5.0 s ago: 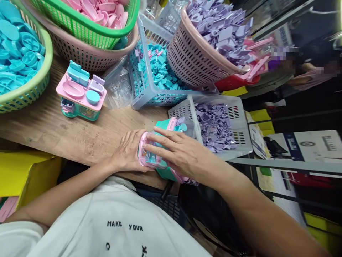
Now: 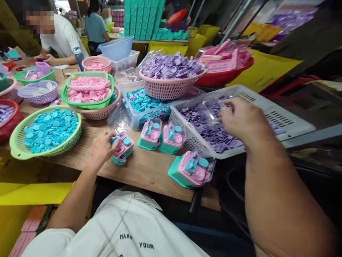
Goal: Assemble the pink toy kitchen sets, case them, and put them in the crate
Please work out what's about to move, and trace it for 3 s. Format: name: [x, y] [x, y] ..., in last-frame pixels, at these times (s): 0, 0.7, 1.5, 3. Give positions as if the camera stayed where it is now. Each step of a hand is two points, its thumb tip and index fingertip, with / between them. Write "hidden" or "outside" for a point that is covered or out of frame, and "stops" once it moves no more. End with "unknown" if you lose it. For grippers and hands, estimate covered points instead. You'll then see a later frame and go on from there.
pink and teal toy kitchen set: [122, 148] [107, 149] [120, 150] [136, 154]
clear plastic cover: hidden [138, 162] [145, 169] [127, 152]
left hand: [118, 139]/[115, 138] [92, 136]/[101, 129] [121, 163]/[110, 137] [138, 169]/[129, 143]

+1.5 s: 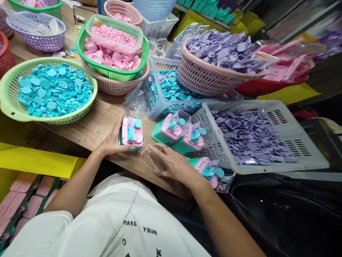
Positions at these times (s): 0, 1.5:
pink and teal toy kitchen set: [131, 133] [152, 144]
clear plastic cover: [154, 160] [149, 141]
left hand: [134, 150]/[126, 117] [153, 161]/[147, 129]
right hand: [161, 174]/[150, 149] [146, 155]/[136, 126]

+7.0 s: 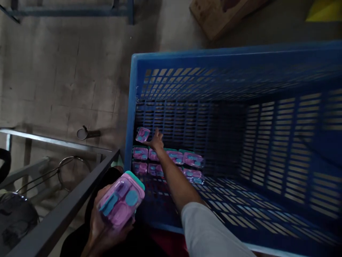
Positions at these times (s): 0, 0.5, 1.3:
pink and teal toy kitchen set: [121, 200] [122, 201] [147, 190]
pink and teal toy kitchen set: [143, 134] [140, 138] [147, 151]
left hand: [128, 215]/[115, 189] [132, 217]/[115, 187] [146, 204]/[137, 189]
right hand: [145, 141]/[156, 128] [141, 147]/[141, 133] [164, 175]/[156, 161]

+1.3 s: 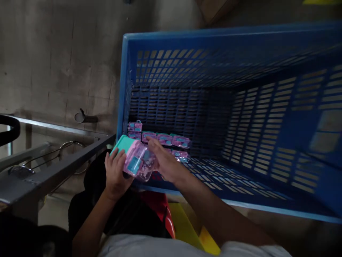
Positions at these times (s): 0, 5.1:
pink and teal toy kitchen set: [134, 157] [152, 125]
left hand: [133, 170]/[126, 155] [136, 180]/[129, 161]
right hand: [146, 143]/[143, 137] [166, 121]/[176, 121]

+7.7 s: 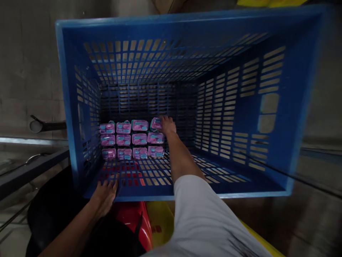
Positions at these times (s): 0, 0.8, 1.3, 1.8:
pink and teal toy kitchen set: [140, 126] [138, 126] [141, 125] [144, 117]
left hand: [109, 199]/[118, 183] [117, 168]/[117, 160] [116, 166]/[115, 159] [116, 165]/[116, 158]
right hand: [159, 130]/[160, 119] [129, 132]/[128, 119] [128, 135]/[124, 121] [142, 120]/[154, 111]

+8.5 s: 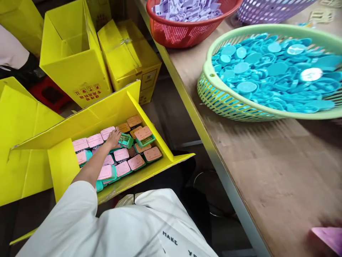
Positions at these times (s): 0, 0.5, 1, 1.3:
teal plastic toy base: [126, 141] [123, 135] [250, 134] hidden
pink plastic toy countertop: [329, 238] [329, 238] outside hidden
left hand: [120, 146]/[122, 133] [118, 144]/[117, 129] [211, 144]/[259, 114] unknown

